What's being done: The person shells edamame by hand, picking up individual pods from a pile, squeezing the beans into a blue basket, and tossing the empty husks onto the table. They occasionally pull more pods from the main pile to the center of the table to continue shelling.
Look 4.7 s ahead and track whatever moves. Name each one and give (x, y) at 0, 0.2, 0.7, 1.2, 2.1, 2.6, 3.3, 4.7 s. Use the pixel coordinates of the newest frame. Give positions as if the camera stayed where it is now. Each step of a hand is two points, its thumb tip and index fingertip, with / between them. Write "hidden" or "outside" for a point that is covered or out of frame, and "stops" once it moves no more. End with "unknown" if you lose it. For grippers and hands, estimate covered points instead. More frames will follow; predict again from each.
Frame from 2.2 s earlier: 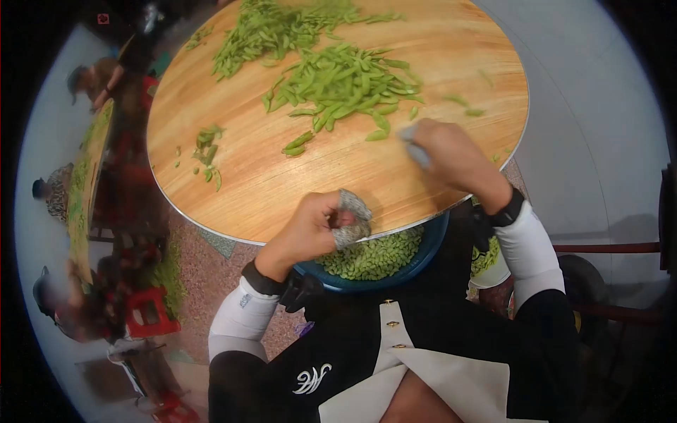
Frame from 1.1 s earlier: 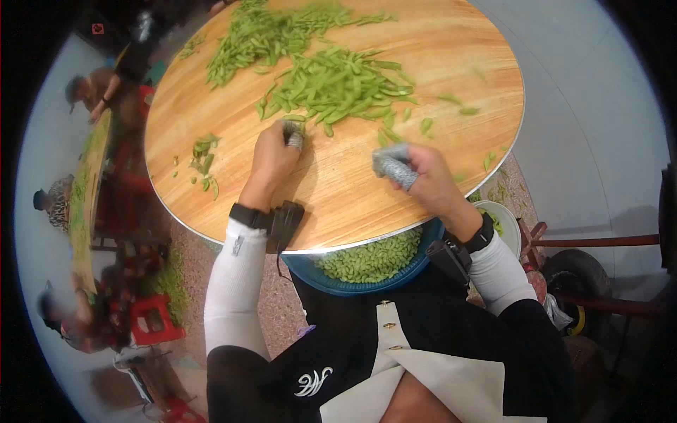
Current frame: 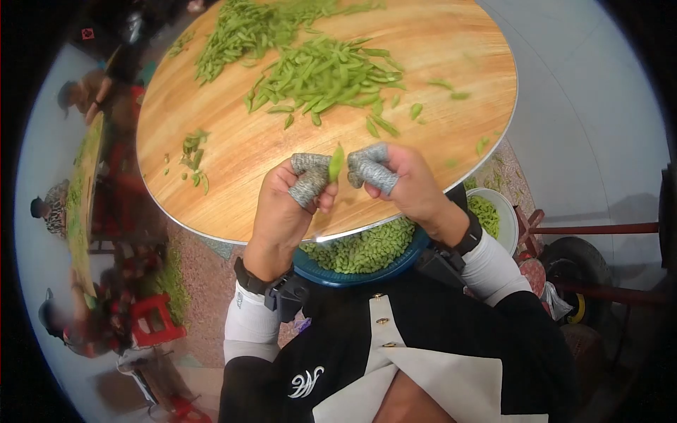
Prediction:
green edamame pod: (336, 163) (345, 168) (352, 172) (350, 166) (348, 173) (345, 189) (345, 173) (459, 124)
left hand: (322, 170)/(327, 167) (330, 176)/(334, 172) (338, 180)/(342, 173) (352, 185)/(345, 167) (326, 160)/(340, 172) (336, 174)/(339, 183) (334, 175)/(328, 174) (279, 111)/(268, 104)
right hand: (358, 171)/(353, 173) (357, 180)/(354, 183) (363, 182)/(359, 186) (358, 171)/(357, 174) (360, 180)/(358, 179) (355, 187)/(344, 176) (358, 177)/(355, 172) (400, 144)/(399, 132)

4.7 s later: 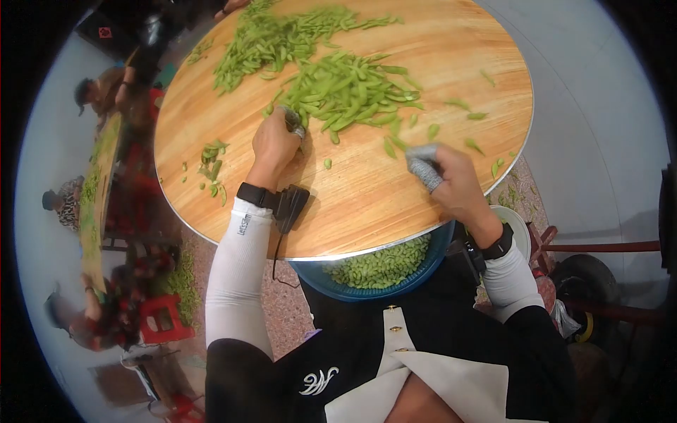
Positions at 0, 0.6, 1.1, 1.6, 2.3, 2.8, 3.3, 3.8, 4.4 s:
green edamame pod: (295, 123) (360, 169) (369, 203) (369, 190) (371, 196) (369, 195) (367, 189) stops
left hand: (298, 128)/(287, 121) (351, 188)/(351, 170) (359, 202)/(361, 200) (360, 201)/(361, 205) (352, 190)/(364, 208) (348, 194)/(362, 210) (352, 192)/(358, 206) (362, 198)/(364, 204) (376, 208)/(361, 198)
right hand: (416, 168)/(415, 156) (387, 180)/(379, 182) (386, 192)/(375, 184) (380, 193)/(373, 190) (385, 192)/(382, 193) (383, 195)/(379, 195) (390, 195)/(383, 178) (379, 196)/(376, 199) (374, 193)/(370, 192)

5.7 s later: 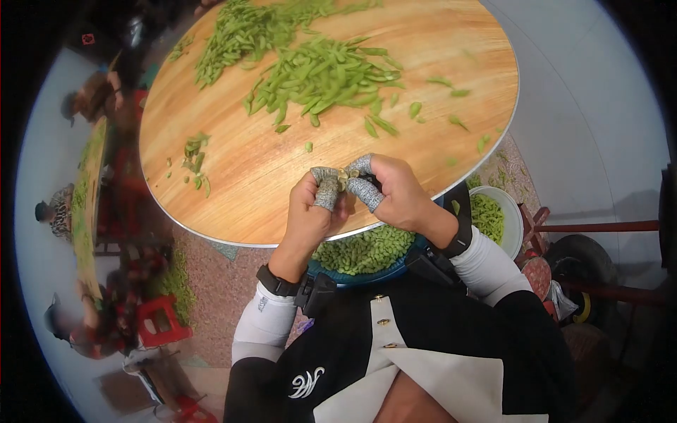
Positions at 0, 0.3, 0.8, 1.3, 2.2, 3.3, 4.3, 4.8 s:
green edamame pod: (345, 178) (412, 126) (432, 115) (449, 104) stops
green edamame pod: (314, 121) (314, 121) (314, 121) (314, 121) (314, 121) (312, 119) (329, 106) (335, 101)
small edamame husk piece: hidden hidden (340, 192) (338, 181) (348, 161) (348, 154) hidden hidden
left hand: (340, 185)/(341, 182) (333, 187)/(339, 172) (304, 149)/(297, 134) (305, 161)/(300, 158) (341, 207)/(344, 193) (313, 121)/(298, 121) (326, 117)/(330, 123) (334, 119)/(337, 119)
right hand: (356, 185)/(352, 179) (418, 134)/(418, 121) (424, 127)/(422, 114) (354, 184)/(347, 180) (396, 127)/(391, 122) (365, 152)/(359, 150) (342, 114)/(341, 115) (345, 106)/(346, 109)

